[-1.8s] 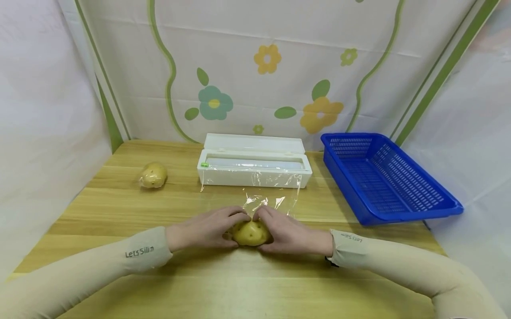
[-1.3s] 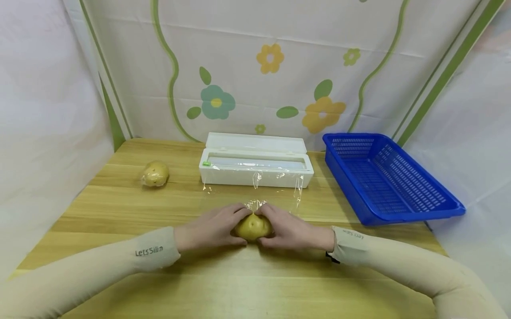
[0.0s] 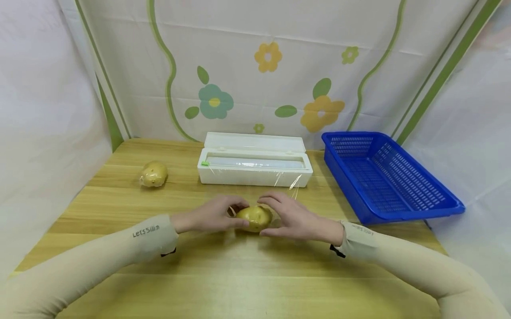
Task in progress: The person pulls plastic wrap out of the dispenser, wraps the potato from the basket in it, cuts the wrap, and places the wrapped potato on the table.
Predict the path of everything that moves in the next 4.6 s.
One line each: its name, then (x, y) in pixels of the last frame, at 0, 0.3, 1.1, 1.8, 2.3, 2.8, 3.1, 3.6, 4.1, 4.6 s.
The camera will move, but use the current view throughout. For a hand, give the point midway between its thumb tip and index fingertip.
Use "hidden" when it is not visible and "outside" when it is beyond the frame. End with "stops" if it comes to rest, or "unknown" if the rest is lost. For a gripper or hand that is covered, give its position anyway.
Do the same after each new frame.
yellow potato: (254, 218) (251, 213) (252, 207) (253, 198) (254, 194) (254, 191) (255, 189) stops
clear plastic wrap sheet: (255, 192) (255, 190) (254, 189) (254, 187) (255, 186) (254, 184) (255, 183) stops
left hand: (249, 219) (249, 212) (247, 198) (248, 201) (250, 196) (248, 193) (250, 189) stops
right hand: (259, 221) (257, 224) (259, 208) (259, 199) (261, 195) (260, 193) (262, 194) (261, 195) (263, 191) (262, 188)

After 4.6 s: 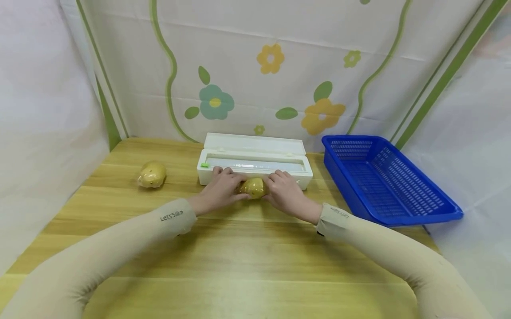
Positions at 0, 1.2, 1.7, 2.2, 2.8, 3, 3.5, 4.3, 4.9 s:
yellow potato: (253, 188) (254, 188) (255, 189) (255, 191) (253, 195) (252, 196) (250, 204) stops
clear plastic wrap sheet: (254, 182) (254, 182) (255, 183) (255, 184) (252, 187) (251, 188) (240, 195) stops
left hand: (249, 189) (248, 193) (249, 191) (243, 188) (241, 191) (241, 191) (223, 172) (211, 171) (209, 170)
right hand: (263, 191) (263, 191) (265, 193) (267, 194) (263, 194) (259, 192) (241, 176) (211, 162) (204, 164)

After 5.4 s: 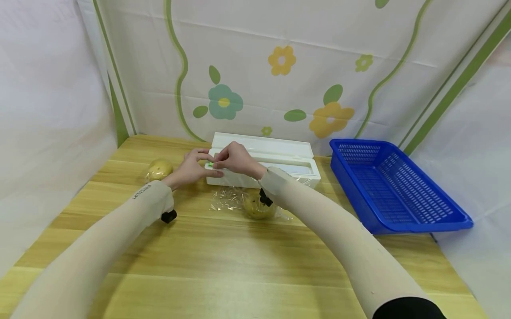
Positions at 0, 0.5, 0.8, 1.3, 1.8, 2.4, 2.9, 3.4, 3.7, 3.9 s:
green slide cutter: (212, 165) (213, 164) (214, 165) (218, 165) (222, 166) (224, 166) (229, 167) (274, 169) (293, 170) (305, 170)
right hand: (212, 166) (214, 167) (217, 167) (222, 167) (225, 168) (228, 168) (234, 168) (276, 170) (296, 171) (305, 171)

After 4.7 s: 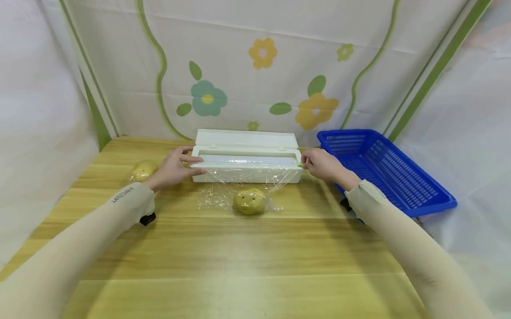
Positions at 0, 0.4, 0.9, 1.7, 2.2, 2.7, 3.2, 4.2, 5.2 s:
clear plastic wrap sheet: (244, 189) (244, 189) (245, 188) (244, 189) (244, 189) (243, 192) (241, 198) stops

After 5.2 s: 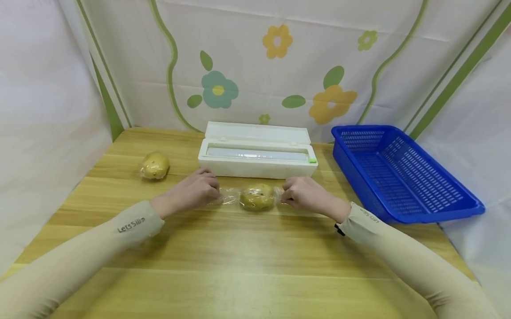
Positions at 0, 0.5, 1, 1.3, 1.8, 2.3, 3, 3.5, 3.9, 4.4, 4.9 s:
yellow potato: (257, 198) (257, 195) (257, 194) (257, 196) (256, 197) (256, 197) (255, 207) (255, 206) (253, 207) (254, 210) (254, 212)
clear plastic wrap sheet: (251, 197) (251, 195) (253, 194) (253, 196) (252, 197) (256, 198) (255, 212) stops
left hand: (218, 201) (221, 203) (226, 207) (229, 205) (230, 190) (244, 194) (253, 192) (249, 194) (241, 212) (242, 222) (243, 224)
right hand: (283, 204) (282, 205) (280, 202) (277, 206) (279, 198) (262, 191) (264, 206) (267, 208) (264, 216) (256, 226) (258, 231)

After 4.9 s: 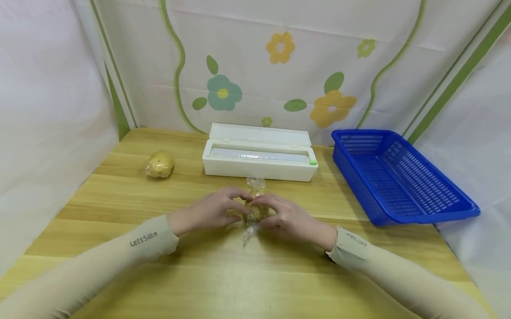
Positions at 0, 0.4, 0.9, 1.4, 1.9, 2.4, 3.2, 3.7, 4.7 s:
left hand: (245, 220) (250, 224) (257, 215) (257, 208) (260, 207) (260, 213) (257, 210) (257, 210) (253, 207)
right hand: (259, 228) (263, 222) (267, 218) (262, 210) (264, 212) (268, 213) (267, 213) (267, 213) (261, 201)

